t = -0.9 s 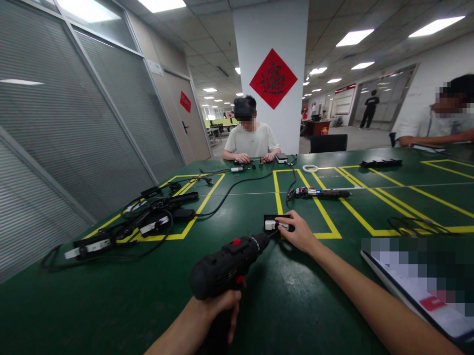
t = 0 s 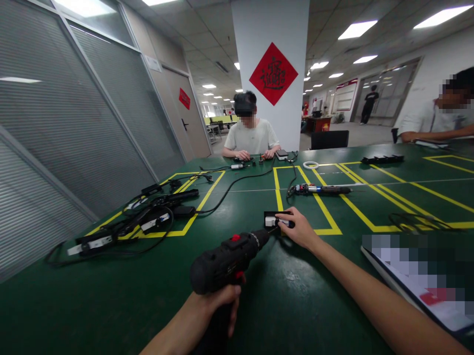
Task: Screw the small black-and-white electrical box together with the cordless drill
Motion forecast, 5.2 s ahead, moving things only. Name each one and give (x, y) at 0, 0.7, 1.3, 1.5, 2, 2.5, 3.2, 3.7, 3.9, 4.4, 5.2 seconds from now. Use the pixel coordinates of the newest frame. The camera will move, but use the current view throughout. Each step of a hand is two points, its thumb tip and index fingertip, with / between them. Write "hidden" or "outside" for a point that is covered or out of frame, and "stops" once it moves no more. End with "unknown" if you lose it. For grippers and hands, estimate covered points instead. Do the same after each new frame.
left hand: (239, 283)/(246, 277) (239, 280)/(244, 293) (238, 279)/(244, 277) (238, 281)/(243, 279) (239, 281)/(245, 283) (243, 282)/(241, 311) (242, 281)/(247, 297) (243, 281)/(242, 314) (243, 281)/(246, 311) (244, 281)/(247, 305) (243, 283)/(248, 293)

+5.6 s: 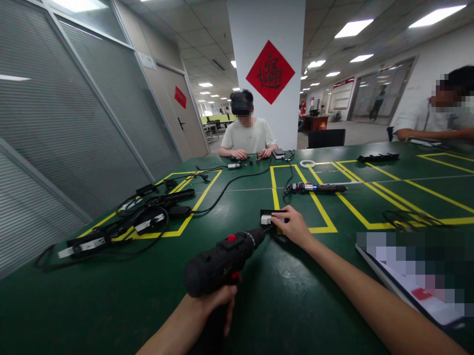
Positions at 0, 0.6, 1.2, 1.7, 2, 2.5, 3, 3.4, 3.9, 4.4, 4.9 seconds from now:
left hand: (235, 282)/(239, 299) (236, 282)/(241, 297) (236, 282)/(240, 292) (236, 283)/(241, 286) (236, 282)/(242, 284) (236, 283)/(242, 285) (236, 283)/(242, 286) (236, 283)/(243, 286) (235, 283)/(240, 286) (231, 281)/(239, 280) (233, 281)/(241, 277)

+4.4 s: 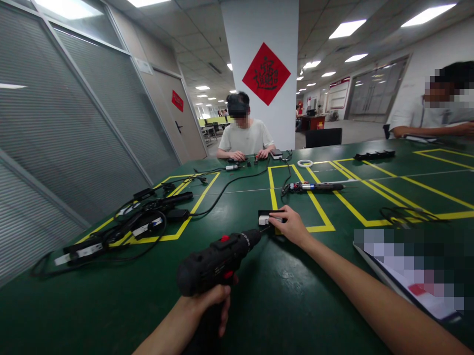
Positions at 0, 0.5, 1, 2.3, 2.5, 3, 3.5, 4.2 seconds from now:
left hand: (227, 282)/(236, 282) (229, 283)/(238, 279) (229, 284)/(237, 283) (232, 285)/(237, 291) (230, 284)/(239, 285) (230, 284)/(239, 283) stops

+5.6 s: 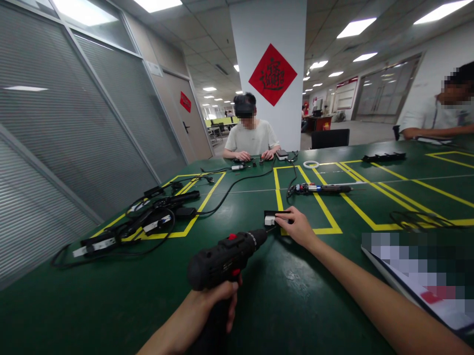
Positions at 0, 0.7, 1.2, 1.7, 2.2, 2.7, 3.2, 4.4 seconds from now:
black and red cordless drill: (224, 263) (224, 264) (224, 264) (222, 263) (223, 264) (222, 263) (224, 264) (223, 296)
left hand: (236, 279)/(243, 283) (238, 281)/(243, 287) (237, 280)/(243, 286) (235, 280)/(243, 282) (235, 278)/(243, 277) (236, 279)/(242, 285) (237, 280)/(244, 279) (230, 307)/(234, 289)

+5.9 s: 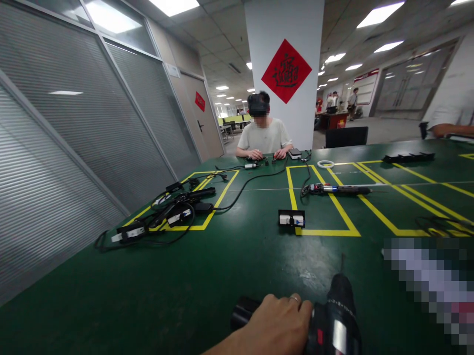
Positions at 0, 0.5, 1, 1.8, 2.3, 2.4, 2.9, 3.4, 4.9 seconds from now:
small black plastic clamp: (292, 223) (292, 223) (291, 223) (290, 222) (290, 223) (290, 223) (290, 223) (274, 217) (153, 269)
left hand: (306, 338)/(308, 316) outside/(316, 297) (296, 229)/(296, 214) (293, 228)/(293, 218) (293, 229)/(294, 218) (293, 230)/(294, 218) (295, 230)/(294, 220) (277, 224)/(277, 212) (163, 256)/(164, 256)

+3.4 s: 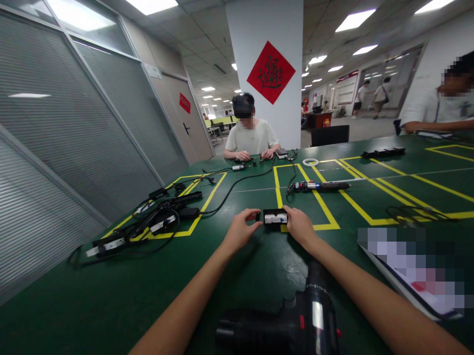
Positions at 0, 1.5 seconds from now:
small black plastic clamp: (258, 217) (133, 281)
left hand: (261, 223)/(260, 212) (143, 266)/(145, 267)

